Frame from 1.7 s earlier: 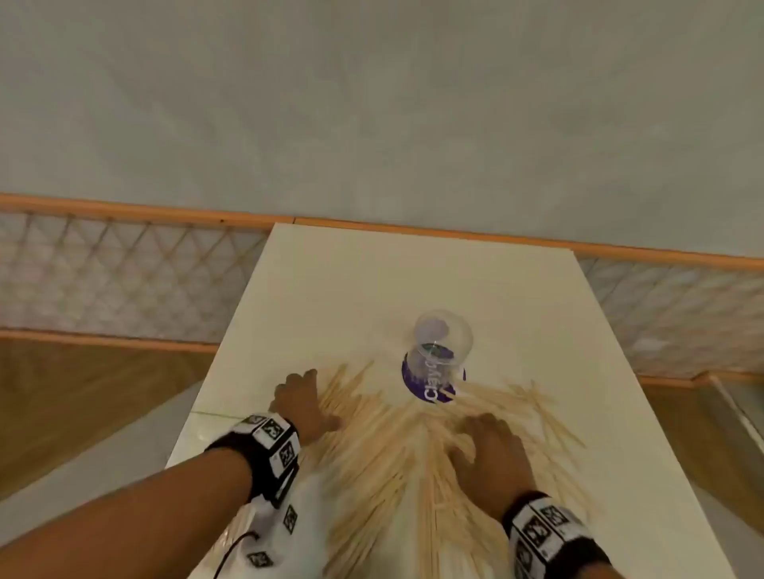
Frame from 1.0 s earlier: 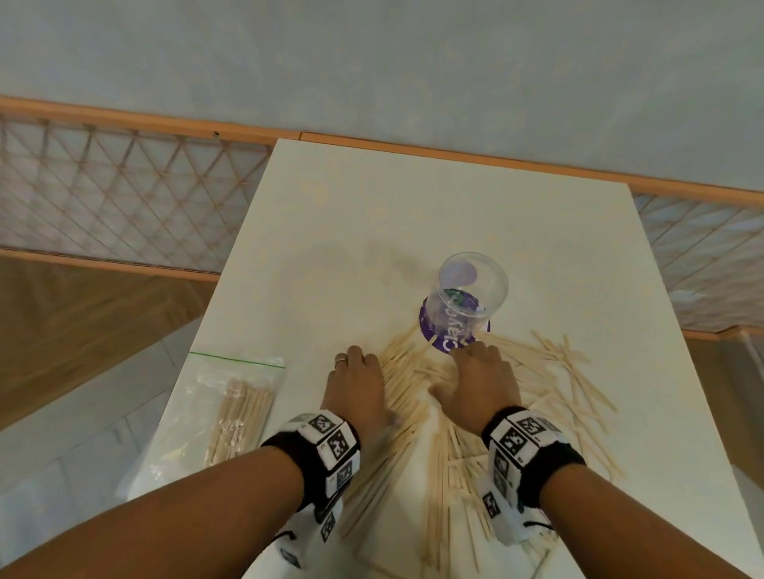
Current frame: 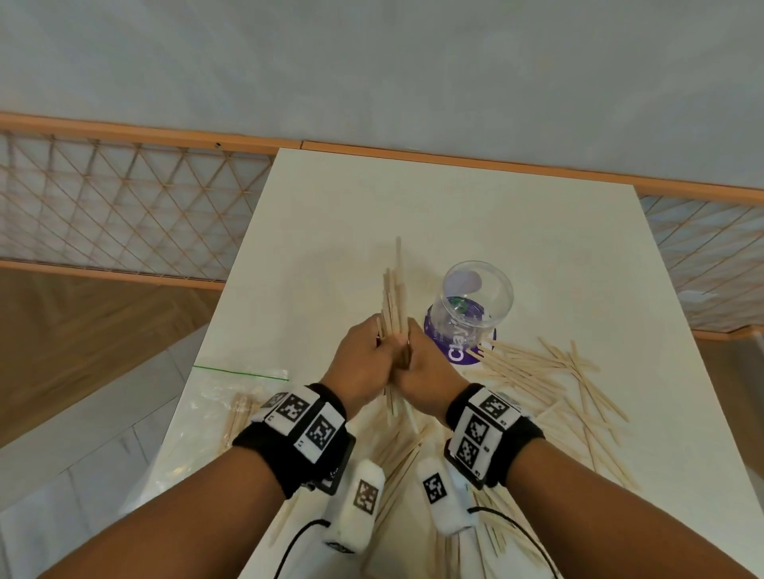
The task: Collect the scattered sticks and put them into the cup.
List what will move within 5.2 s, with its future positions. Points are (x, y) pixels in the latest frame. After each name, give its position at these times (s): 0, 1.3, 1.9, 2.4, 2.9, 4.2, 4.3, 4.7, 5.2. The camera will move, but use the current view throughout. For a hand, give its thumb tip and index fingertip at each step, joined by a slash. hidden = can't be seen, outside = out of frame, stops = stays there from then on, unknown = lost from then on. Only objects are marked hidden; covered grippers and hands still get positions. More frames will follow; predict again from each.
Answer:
bundle of wooden sticks: (394, 322) (471, 296) (475, 296) (475, 296) (475, 296) hidden hidden hidden hidden
bundle of wooden sticks: hidden hidden (508, 383) (452, 373) (412, 310) (474, 270) (476, 274) (467, 268) (491, 263)
left hand: (401, 331)/(407, 329) (418, 426)/(401, 383) (391, 422)/(379, 406) (375, 401)/(366, 405) (370, 348)/(370, 356) (477, 370)/(462, 361) (470, 368)/(456, 356) (455, 388)/(452, 366) (441, 361)/(437, 351)
right hand: (378, 370)/(379, 332) (479, 232)/(476, 251) (503, 424)/(539, 373) (469, 383)/(467, 382) (406, 330)/(424, 341) (420, 280)/(433, 293) (418, 283)/(428, 286) (427, 272)/(416, 308) (444, 254)/(456, 303)

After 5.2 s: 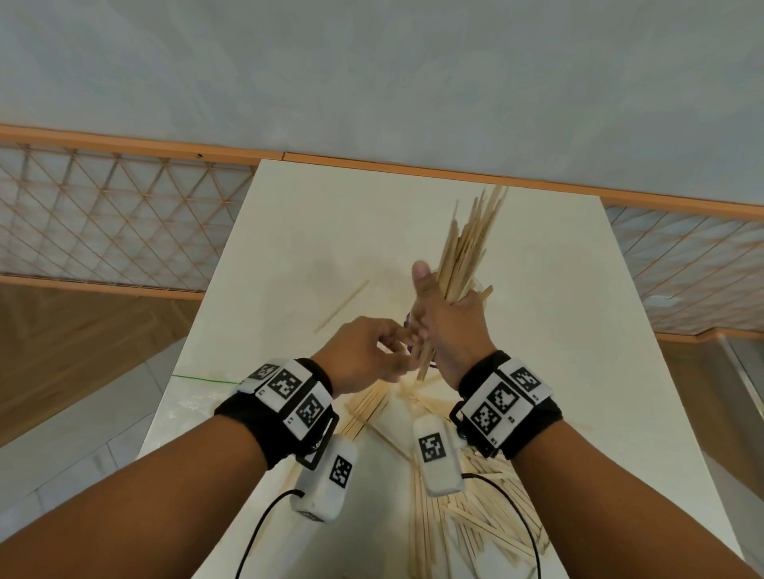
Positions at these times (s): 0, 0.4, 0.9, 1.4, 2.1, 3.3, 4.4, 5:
bundle of wooden sticks: (460, 269) (500, 219) (438, 303) hidden hidden hidden hidden hidden
bundle of wooden sticks: hidden hidden hidden (483, 462) (485, 479) (427, 429) (465, 330) (481, 309)
left hand: (417, 363)/(413, 354) (363, 360)/(342, 313) (374, 400)/(357, 357) outside/(434, 557) (426, 517)/(454, 464) (397, 439)/(390, 380) (436, 402)/(408, 327) (462, 401)/(452, 387)
right hand: (416, 260)/(428, 307) (455, 197)/(467, 239) (463, 263)/(442, 256) (540, 393)/(549, 371) (534, 536)/(564, 561) (455, 441)/(456, 428) (427, 322)/(441, 353) (436, 294)/(433, 330)

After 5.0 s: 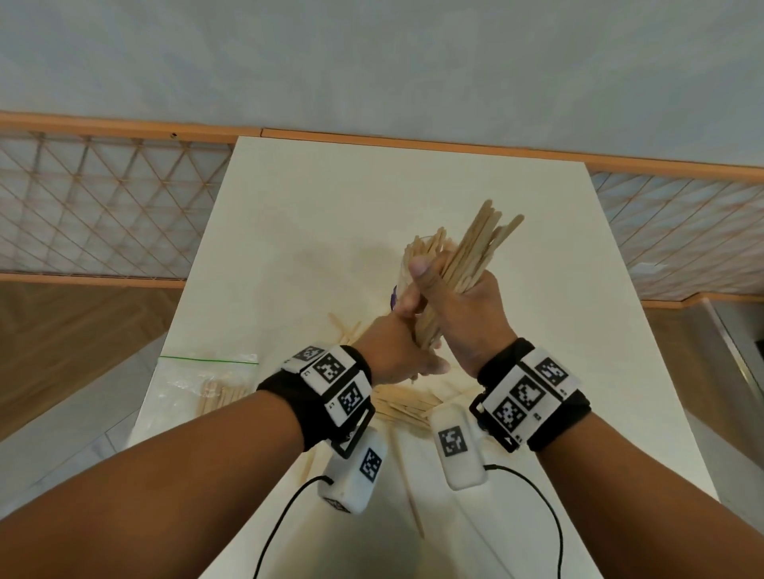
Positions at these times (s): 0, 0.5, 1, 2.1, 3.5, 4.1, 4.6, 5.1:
bundle of wooden sticks: (463, 272) (460, 271) (495, 194) hidden hidden hidden hidden hidden
left hand: (448, 364)/(438, 352) (449, 377)/(443, 356) (359, 436)/(357, 352) (326, 438)/(320, 388) (389, 390)/(393, 382) (406, 450)/(407, 354) (419, 428)/(403, 350) (389, 399)/(400, 391)
right hand: (415, 255)/(414, 294) (404, 273)/(405, 286) (452, 161)/(467, 206) (468, 245)/(476, 215) (405, 439)/(433, 347) (402, 415)/(424, 334) (422, 456)/(429, 380) (424, 404)/(420, 385)

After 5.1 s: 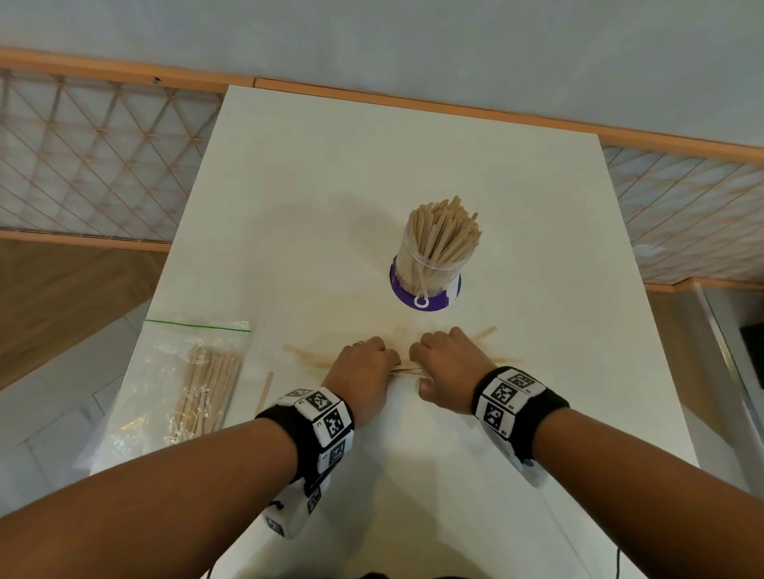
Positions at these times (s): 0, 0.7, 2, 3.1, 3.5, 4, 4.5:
bundle of wooden sticks: (406, 368) (404, 321) (492, 196) (442, 232) hidden hidden hidden
small bundle of wooden sticks: hidden hidden hidden (368, 378) (368, 378) (394, 386) (408, 383)
left hand: (386, 371)/(397, 364) (386, 329)/(370, 299) (478, 318)/(443, 315) (307, 423)/(277, 359) (313, 397)/(318, 357) (319, 413)/(331, 416) (362, 417)/(347, 342)
right hand: (421, 377)/(417, 358) (419, 334)/(414, 299) (454, 146)/(451, 201) (470, 176)/(454, 153) (484, 221)/(469, 188) (483, 386)/(473, 371) (535, 469)/(533, 471)

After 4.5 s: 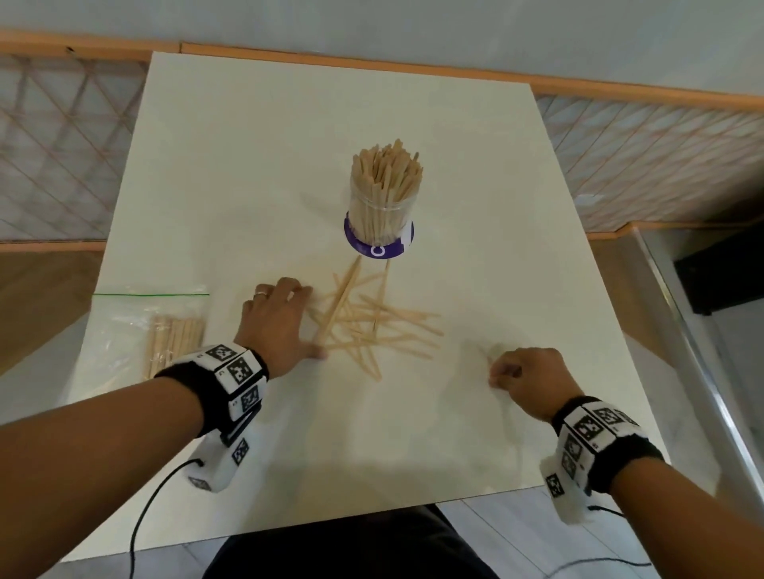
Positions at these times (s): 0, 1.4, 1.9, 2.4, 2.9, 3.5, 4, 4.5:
small bundle of wooden sticks: (370, 322) (382, 335) (376, 335) (374, 319) (363, 285) (404, 282) (361, 350) (366, 363)
left hand: (330, 359)/(308, 294) (360, 341)/(359, 327) (377, 338)/(371, 324) (370, 320)/(367, 316) (361, 278)/(321, 289) (343, 358)/(347, 344) (325, 354)/(334, 346) (322, 360)/(326, 358)
right hand: (495, 384)/(491, 385) (389, 375)/(399, 304) (389, 342)/(389, 334) (379, 332)/(382, 327) (367, 296)/(383, 302) (390, 311)/(401, 310) (372, 361)/(382, 366) (370, 364)/(371, 367)

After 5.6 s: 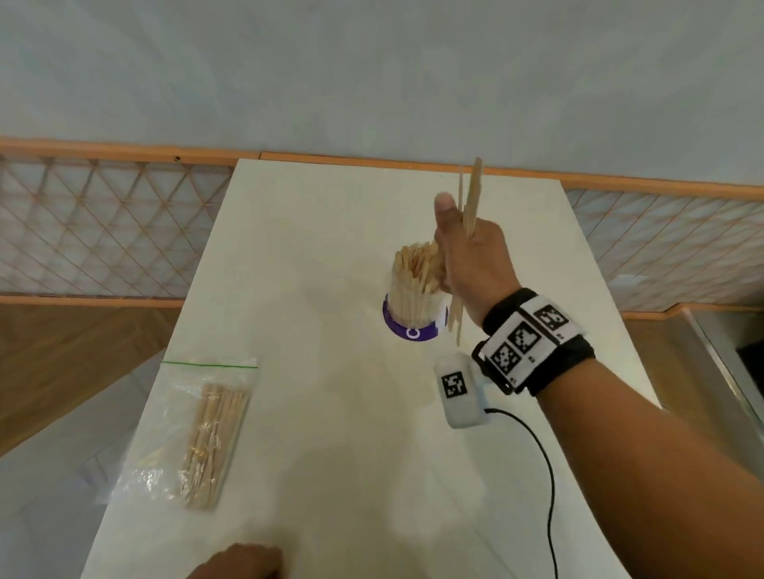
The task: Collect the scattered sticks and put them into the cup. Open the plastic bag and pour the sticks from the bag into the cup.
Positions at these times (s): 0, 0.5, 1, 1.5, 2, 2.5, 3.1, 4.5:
clear zip bag of sticks: (195, 436) (195, 436) (195, 436) (195, 436) (195, 436) (211, 419) (261, 367) (283, 267)

